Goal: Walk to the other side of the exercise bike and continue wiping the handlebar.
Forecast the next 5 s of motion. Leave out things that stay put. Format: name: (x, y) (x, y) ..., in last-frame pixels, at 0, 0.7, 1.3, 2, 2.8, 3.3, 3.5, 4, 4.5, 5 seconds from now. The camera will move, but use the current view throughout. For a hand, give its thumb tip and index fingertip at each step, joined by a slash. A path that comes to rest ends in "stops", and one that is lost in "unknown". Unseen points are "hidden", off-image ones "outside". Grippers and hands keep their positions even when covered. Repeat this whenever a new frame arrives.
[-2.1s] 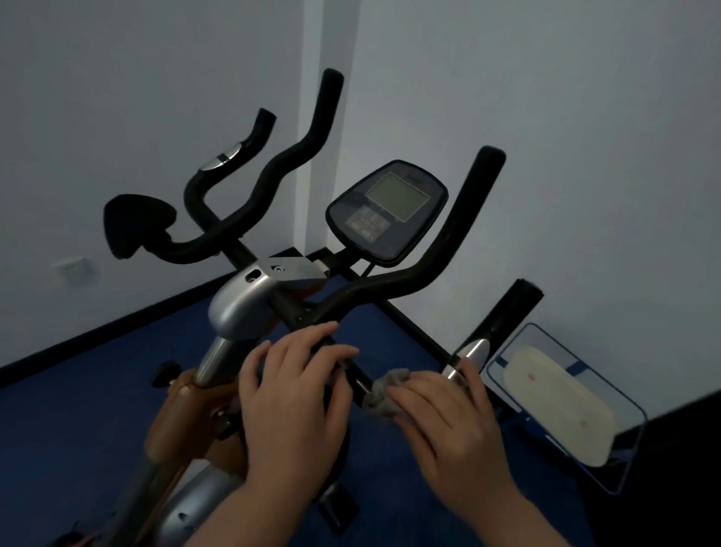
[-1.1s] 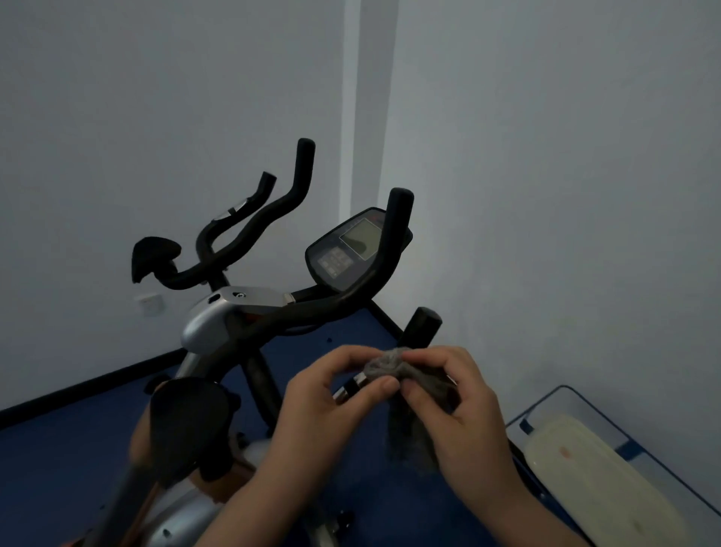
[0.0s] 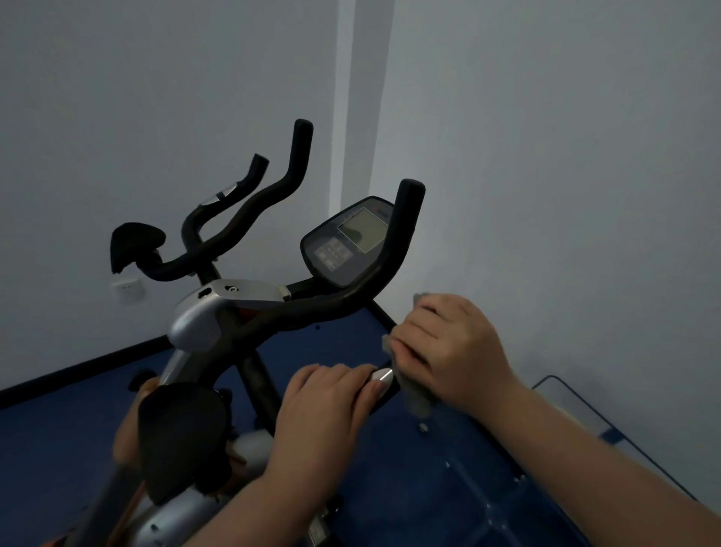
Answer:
gray cleaning cloth: (410, 378) (411, 345) (426, 361) (407, 336) (421, 331) (392, 363) (389, 399) (298, 421) (252, 400) (248, 377)
left hand: (378, 376)/(379, 379) (374, 381)/(372, 370) (375, 382)/(370, 370) (383, 379)/(384, 372) (352, 414)/(354, 403) (345, 427)/(343, 416) (338, 435)/(337, 415) (267, 386)/(287, 384) (207, 376)/(209, 345) (205, 377)/(205, 346)
right hand: (394, 329)/(401, 336) (419, 304)/(406, 307) (403, 311)/(406, 324) (427, 289)/(413, 294) (461, 308)/(439, 295) (420, 332)/(426, 323) (413, 372)/(415, 354) (301, 418)/(309, 399) (254, 410)/(250, 394) (241, 377)/(237, 360)

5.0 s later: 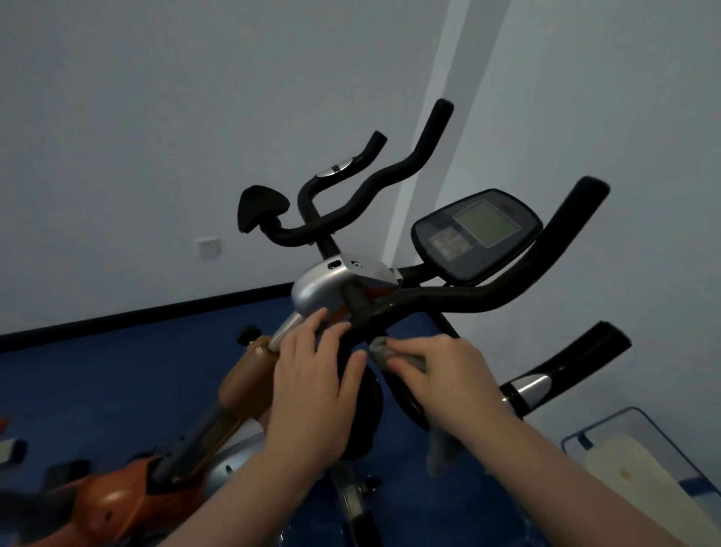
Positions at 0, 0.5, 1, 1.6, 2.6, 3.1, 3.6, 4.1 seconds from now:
gray cleaning cloth: (389, 355) (414, 370) (401, 392) (385, 362) (392, 340) (382, 333) (386, 355) (446, 408)
left hand: (359, 349)/(350, 318) (360, 354)/(361, 335) (367, 353)/(374, 336) (369, 349)/(375, 335) (366, 351)/(373, 344) (368, 352)/(377, 348) (368, 356)/(378, 351) (423, 356)/(442, 360)
right hand: (385, 354)/(376, 337) (399, 373)/(411, 370) (405, 399)/(395, 385) (383, 357)/(379, 344) (396, 339)/(395, 355) (378, 329)/(375, 326) (386, 364)/(385, 347) (459, 403)/(455, 404)

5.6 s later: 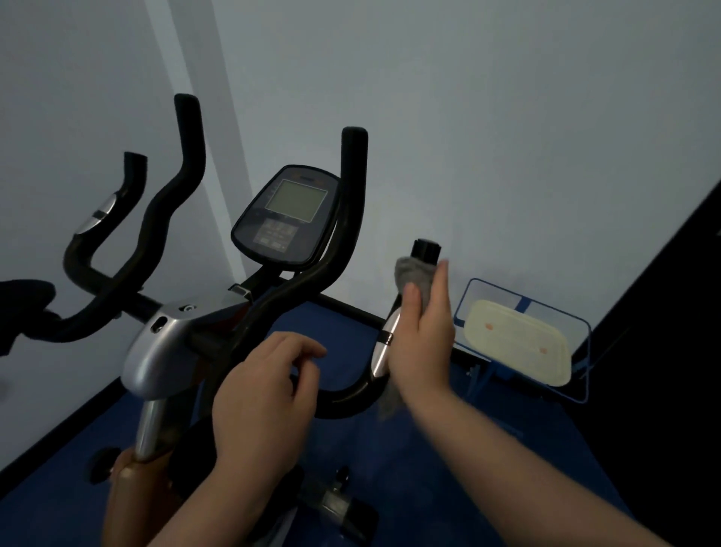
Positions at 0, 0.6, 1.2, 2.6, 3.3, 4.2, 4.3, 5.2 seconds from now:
gray cleaning cloth: (410, 280) (357, 318) hidden (337, 388) (329, 415) (355, 379) (354, 380) (372, 335)
left hand: (307, 361)/(324, 355) (290, 356)/(307, 352) (269, 365)/(280, 359) (237, 377)/(262, 360) (318, 354)/(319, 334) (332, 334)/(346, 334) (328, 316)/(359, 321) (273, 382)/(291, 375)
right hand: (413, 283)/(443, 255) (369, 296)/(362, 299) (337, 395)/(352, 399) (342, 424)/(311, 340) (324, 384)/(327, 375) (359, 324)/(361, 336) (351, 349)/(338, 331) (373, 349)/(369, 331)

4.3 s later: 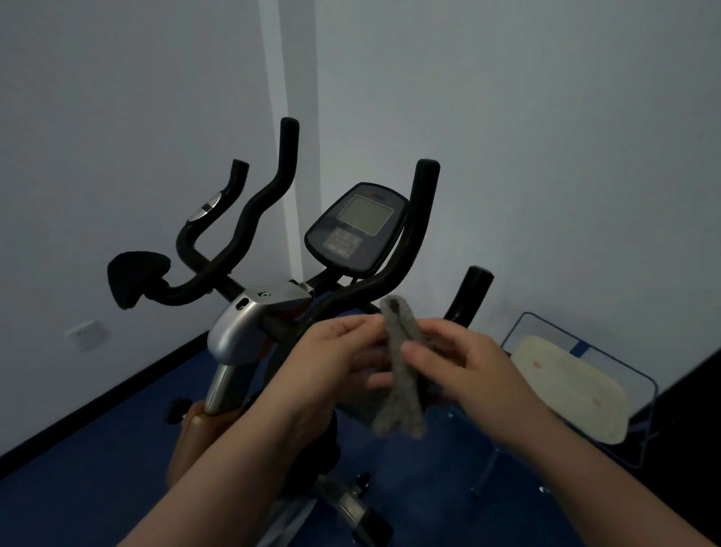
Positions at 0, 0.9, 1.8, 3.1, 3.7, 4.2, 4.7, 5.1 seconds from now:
gray cleaning cloth: (399, 378) (417, 345) (379, 390) (322, 362) (418, 355) (445, 301) (451, 284) (464, 288)
left hand: (385, 320)/(409, 329) (329, 367)/(343, 365) (302, 373)/(316, 370) (294, 372)/(302, 356) (353, 360)/(365, 349) (353, 358)/(366, 358) stops
right hand: (401, 350)/(391, 334) (417, 357)/(415, 341) (379, 396)/(378, 377) (312, 356)/(319, 342) (424, 360)/(414, 334) (450, 275)/(451, 267) (474, 264)/(492, 236) (491, 267)/(499, 245)

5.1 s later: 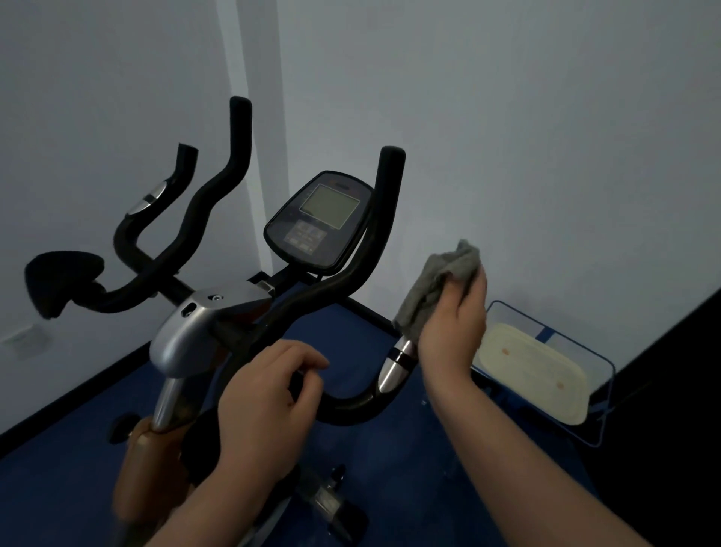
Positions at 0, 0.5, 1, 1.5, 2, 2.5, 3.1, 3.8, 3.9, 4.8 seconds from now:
gray cleaning cloth: (431, 288) (399, 336) (360, 401) (311, 404) (281, 379) (400, 347) (389, 348) (374, 386) (394, 346) (436, 274)
left hand: (312, 369)/(328, 368) (309, 369)/(326, 367) (261, 393)/(272, 381) (253, 389)/(248, 385) (254, 391)/(250, 384) (277, 392)/(287, 380) (316, 368)/(328, 361) (318, 364)/(326, 364) stops
right hand: (459, 265)/(468, 241) (414, 302)/(410, 303) (368, 407)/(365, 380) (303, 378)/(319, 374) (271, 357)/(286, 361) (408, 339)/(394, 324) (400, 337)/(390, 323) (383, 360)/(373, 346) (410, 321)/(399, 312) (465, 258)/(481, 238)

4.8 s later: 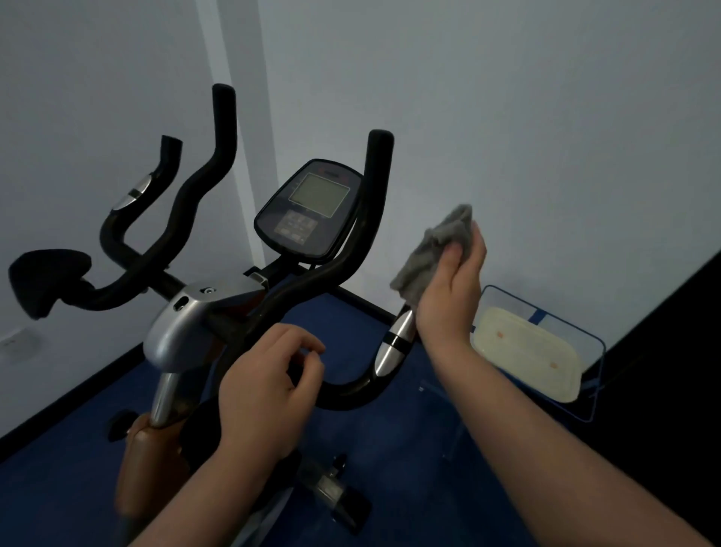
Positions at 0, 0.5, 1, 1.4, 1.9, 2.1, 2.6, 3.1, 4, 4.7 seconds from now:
gray cleaning cloth: (428, 257) (429, 253) (402, 267) (380, 337) (374, 356) (318, 388) (300, 375) (286, 370) (393, 323) (357, 384)
left hand: (313, 354)/(325, 355) (312, 352)/(324, 355) (311, 351)/(321, 353) (310, 352)/(320, 354) (275, 371)/(277, 370) (265, 380)/(256, 376) (250, 379)/(253, 376) (251, 380)/(254, 380) (293, 347)/(301, 334) (288, 359)/(304, 355)
right hand: (456, 240)/(471, 220) (439, 243)/(467, 217) (405, 286)/(393, 289) (393, 307)/(393, 316) (386, 332)/(383, 329) (332, 376)/(341, 387) (306, 380)/(323, 375) (305, 373)/(293, 359) (400, 306)/(395, 295) (369, 360)/(361, 355)

